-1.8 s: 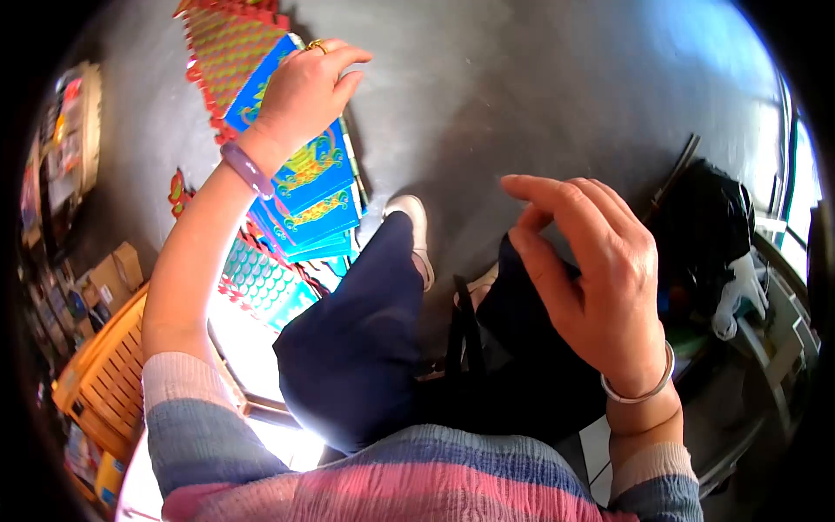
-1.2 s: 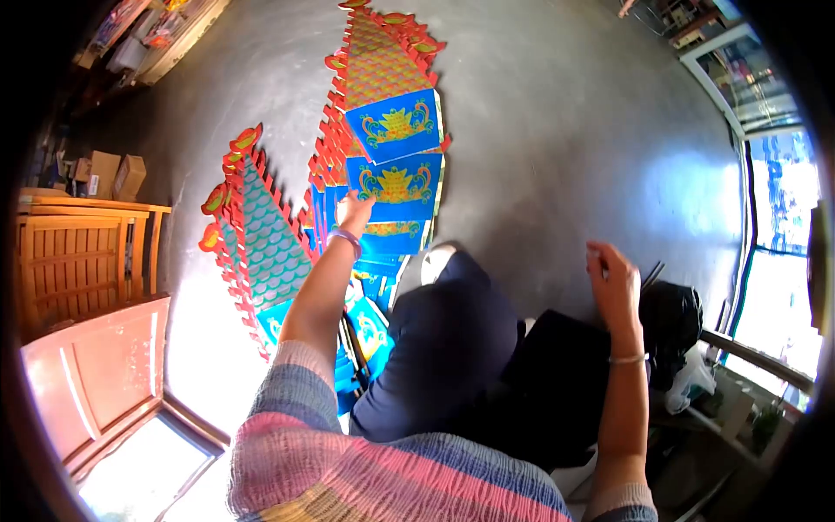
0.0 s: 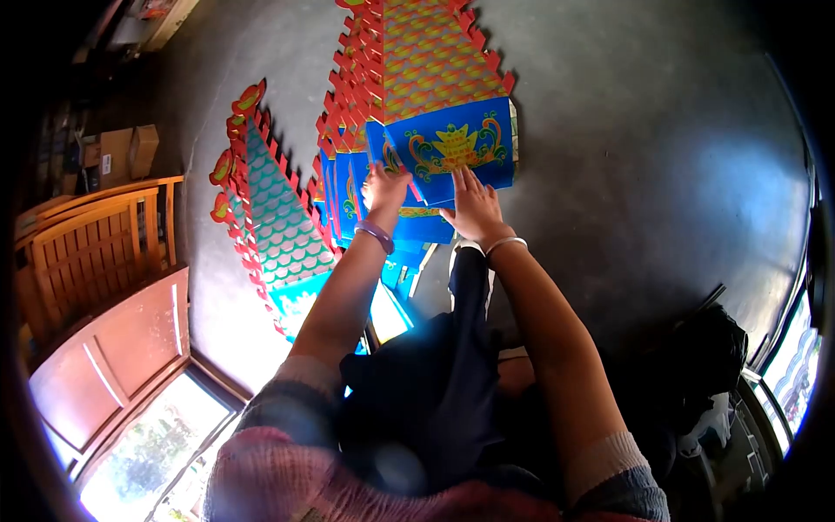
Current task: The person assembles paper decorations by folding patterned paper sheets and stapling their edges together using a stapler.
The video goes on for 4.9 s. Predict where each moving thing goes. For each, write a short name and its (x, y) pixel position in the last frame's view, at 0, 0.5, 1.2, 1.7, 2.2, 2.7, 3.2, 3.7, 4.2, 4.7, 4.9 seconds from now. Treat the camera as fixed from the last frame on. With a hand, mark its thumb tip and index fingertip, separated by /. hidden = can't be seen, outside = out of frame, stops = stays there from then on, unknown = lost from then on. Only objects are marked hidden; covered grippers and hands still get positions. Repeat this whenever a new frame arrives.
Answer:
gold-scaled paper sheet with blue base: (437, 85) (457, 84) (493, 78) (596, 91) (715, 270) (659, 319) (739, 332) (697, 164) (780, 223) (604, 353) (594, 353)
gold-scaled paper sheet with blue base: (381, 146) (404, 148) (454, 109) (479, 126) (432, 192) (415, 261) outside outside outside outside outside
left hand: (409, 179)/(373, 160) (411, 166)/(403, 152) (461, 155)/(471, 146) (404, 174)/(444, 145) (330, 241)/(347, 223) (335, 300)/(367, 270) unknown
right hand: (444, 209)/(456, 168) (455, 199)/(484, 160) (505, 179)/(514, 174) (683, 223)/(681, 217) (745, 395)/(748, 387) (693, 414)/(694, 408) outside outside unknown

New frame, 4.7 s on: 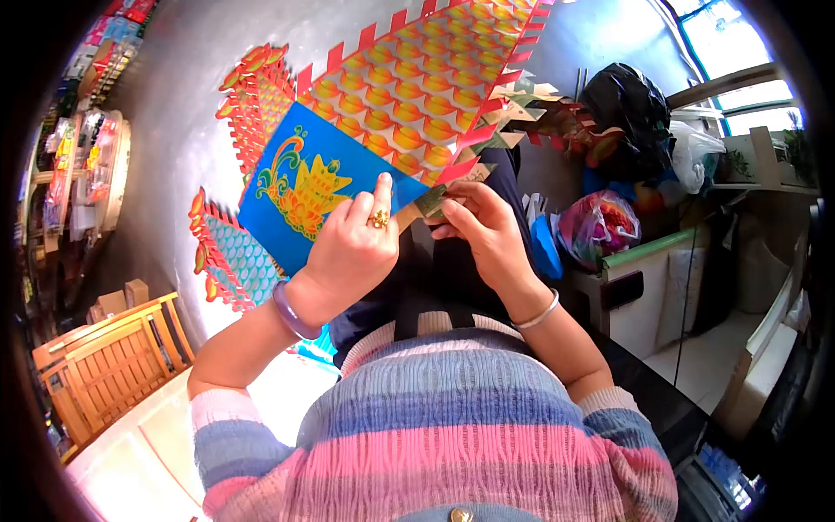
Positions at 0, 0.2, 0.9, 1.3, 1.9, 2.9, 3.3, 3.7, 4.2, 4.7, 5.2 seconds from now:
gold-scaled paper sheet with blue base: (391, 104) (389, 112) (393, 127) (398, 127) (400, 129) (400, 131) (401, 126) (402, 116) (401, 113) (396, 118) (396, 133)
gold-scaled paper sheet with blue base: (528, 117) (524, 120) (534, 128) (534, 131) (534, 130) (534, 133) (542, 134) (550, 131) (550, 126) (541, 122) (514, 141)
white and grey stapler: (532, 209) (532, 209) (532, 209) (532, 209) (532, 209) (532, 209) (532, 209) (532, 209) (533, 215) (557, 195) (509, 239)
left hand: (381, 227)/(366, 232) (388, 233)/(395, 198) (362, 238)/(392, 216) (365, 235)/(395, 217) (368, 232)/(397, 216) (372, 232)/(399, 214) (385, 225)/(411, 196) (387, 223)/(413, 197) (382, 223)/(413, 196) (387, 224)/(409, 194) (380, 227)/(403, 199)
right hand: (450, 202)/(443, 192) (449, 198)/(446, 194) (458, 208)/(447, 198) (452, 207)/(446, 201) (451, 205)/(445, 200) (452, 205)/(446, 201) (454, 205)/(448, 204) (518, 216)/(522, 225) (524, 235)/(547, 227) (568, 209)/(548, 205) (534, 292)/(529, 262)

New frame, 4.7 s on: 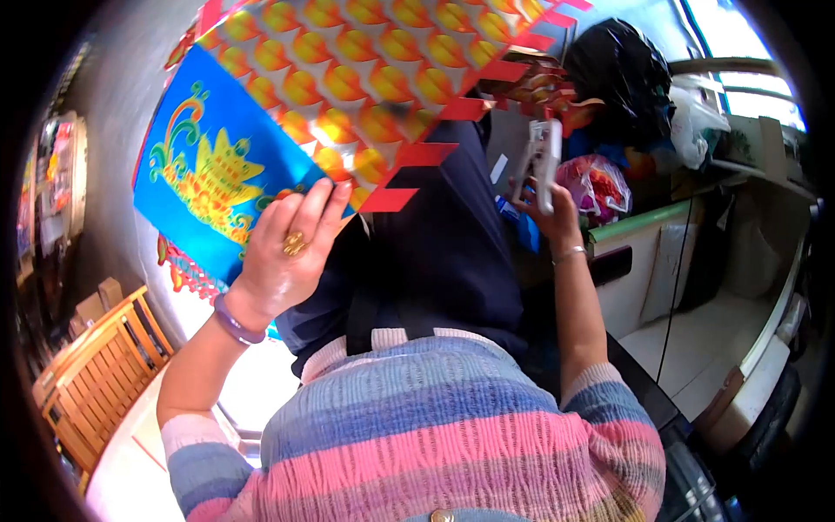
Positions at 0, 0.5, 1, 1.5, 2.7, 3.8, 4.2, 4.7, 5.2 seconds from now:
gold-scaled paper sheet with blue base: (320, 85) (315, 108) (312, 117) (313, 116) (302, 115) (299, 101) (290, 101) (284, 105) (254, 99)
gold-scaled paper sheet with blue base: (528, 81) (487, 112) (454, 131) (457, 129) hidden hidden hidden hidden hidden
white and grey stapler: (541, 163) (446, 260) (382, 252) (372, 253) (398, 355) (542, 149) (528, 150) (522, 147) (510, 201)
left hand: (318, 227)/(342, 186) (309, 233)/(331, 197) (309, 237)/(325, 197) (305, 233)/(323, 196) (424, 198)/(430, 179) (415, 186)/(415, 169) (410, 184)/(413, 170) (406, 178)/(409, 170) (427, 193)/(453, 125)
right hand: (555, 182)/(530, 174) (509, 314)/(505, 271) (462, 295)/(462, 259) (455, 292)/(456, 255) (448, 350)/(454, 313) (549, 210)/(549, 170) (541, 211)/(542, 171) (537, 209)/(541, 173) (525, 243)/(531, 218)

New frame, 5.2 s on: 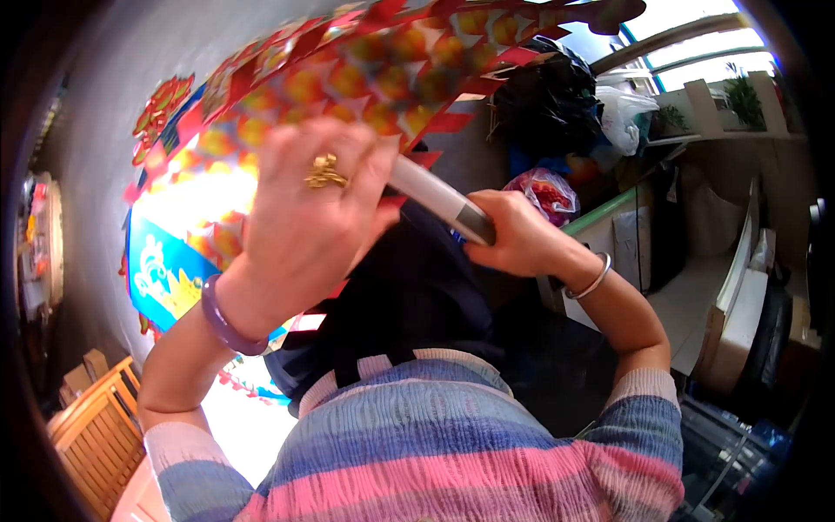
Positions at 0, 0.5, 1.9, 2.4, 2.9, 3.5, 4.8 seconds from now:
gold-scaled paper sheet with blue base: (248, 150) (204, 174) (268, 132) (115, 216) (104, 215) (241, 226) (291, 190)
gold-scaled paper sheet with blue base: hidden (231, 34) (231, 29) (267, 20) outside (624, 53) (191, 32)
white and grey stapler: (437, 198) (394, 300) (445, 220) stops
left hand: (380, 210)/(390, 155) (395, 106)/(405, 101) (202, 100)/(190, 101) (40, 208)/(36, 229) (44, 180)/(38, 204) (253, 112)/(251, 82) (395, 118)/(357, 88)
right hand: (471, 246)/(473, 225) (436, 335)/(440, 305) (364, 53)/(352, 34) (323, 25)/(318, 16) (323, 15)/(311, 2) (387, 80)/(318, 50) (456, 115)/(445, 107)

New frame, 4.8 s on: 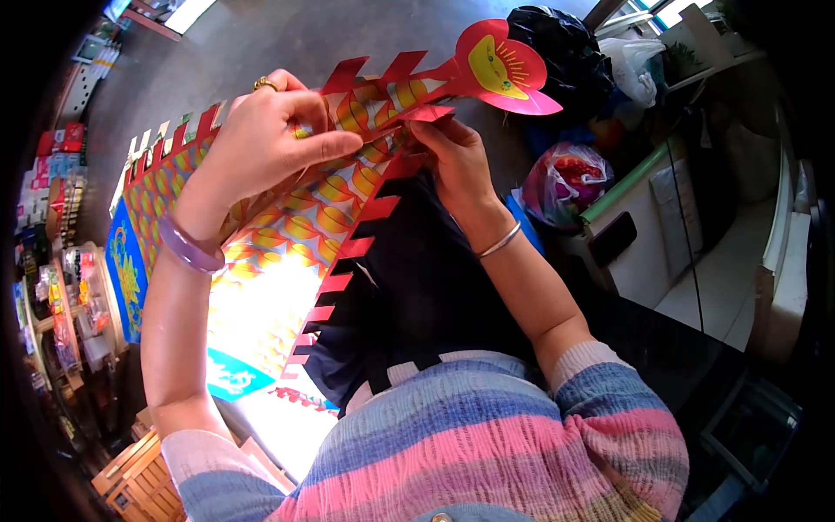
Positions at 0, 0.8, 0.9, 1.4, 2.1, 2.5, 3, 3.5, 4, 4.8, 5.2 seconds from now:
gold-scaled paper sheet with blue base: (280, 235) (298, 220) (298, 222) (305, 218) (305, 209) (302, 213) (289, 219) (287, 229) (284, 232) (284, 235) (241, 234)
gold-scaled paper sheet with blue base: (157, 141) (162, 137) (167, 138) (173, 131) (181, 131) (193, 122) (172, 132) (160, 138) (151, 148) (151, 148) (119, 195)
white and grey stapler: (467, 218) (467, 218) (467, 218) (467, 218) (467, 218) (467, 218) (471, 208) (471, 160) (418, 147) (404, 144) (411, 142)
left hand: (345, 150)/(308, 133) (385, 118)/(369, 84) (384, 117)/(370, 84) (384, 126)/(375, 88) (378, 115)/(375, 82) (373, 119)/(370, 87) (377, 116)/(365, 82) (373, 114)/(362, 78) (374, 113)/(364, 84) (375, 116)/(360, 88) (267, 137)/(282, 100)
right hand: (419, 122)/(409, 116) (419, 135)/(412, 129) (418, 137)/(411, 131) (415, 132)/(408, 132) (454, 123)/(425, 129) (474, 232)/(491, 213) (475, 225)/(475, 229) (497, 221)/(488, 193) (473, 202)/(460, 169) (465, 184)/(459, 164) (469, 179)/(461, 155)

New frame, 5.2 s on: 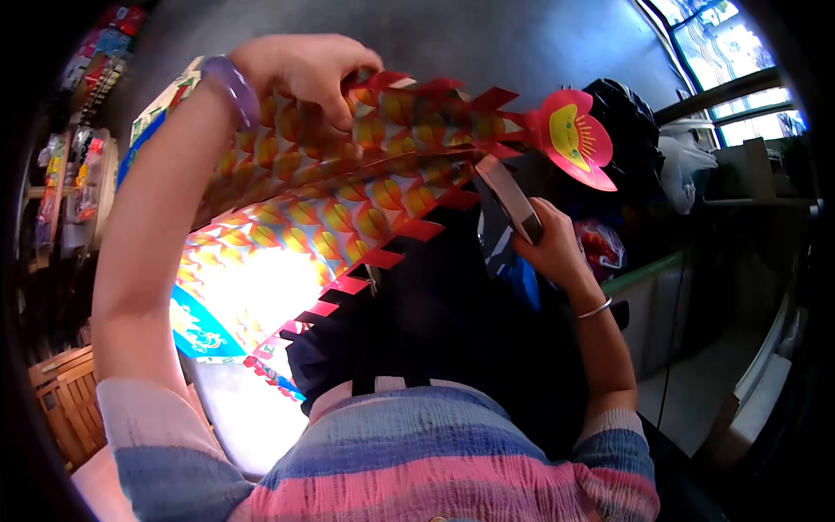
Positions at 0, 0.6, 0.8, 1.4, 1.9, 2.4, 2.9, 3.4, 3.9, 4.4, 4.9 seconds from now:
gold-scaled paper sheet with blue base: (280, 202) (79, 151) (165, 177) (183, 254) (257, 173) (260, 173) (266, 173) (273, 146) (254, 175) (291, 206) (270, 236)
gold-scaled paper sheet with blue base: (163, 104) (160, 125) (160, 134) (158, 162) (273, 74) (288, 74) (287, 68) (293, 142) (311, 238) (351, 269) (338, 282)
white and grey stapler: (509, 198) (582, 221) (500, 214) hidden hidden hidden hidden hidden (526, 199) (577, 183) (440, 278)
right hand: (517, 235)/(518, 210) (462, 331)/(458, 161) (441, 296)/(466, 191) (460, 275)/(460, 244) (459, 265)/(462, 234) (458, 261)/(463, 227) (461, 256)/(468, 221) (488, 256)/(497, 217) (507, 250)/(505, 202) (569, 210)/(561, 180) (423, 343)/(416, 272)

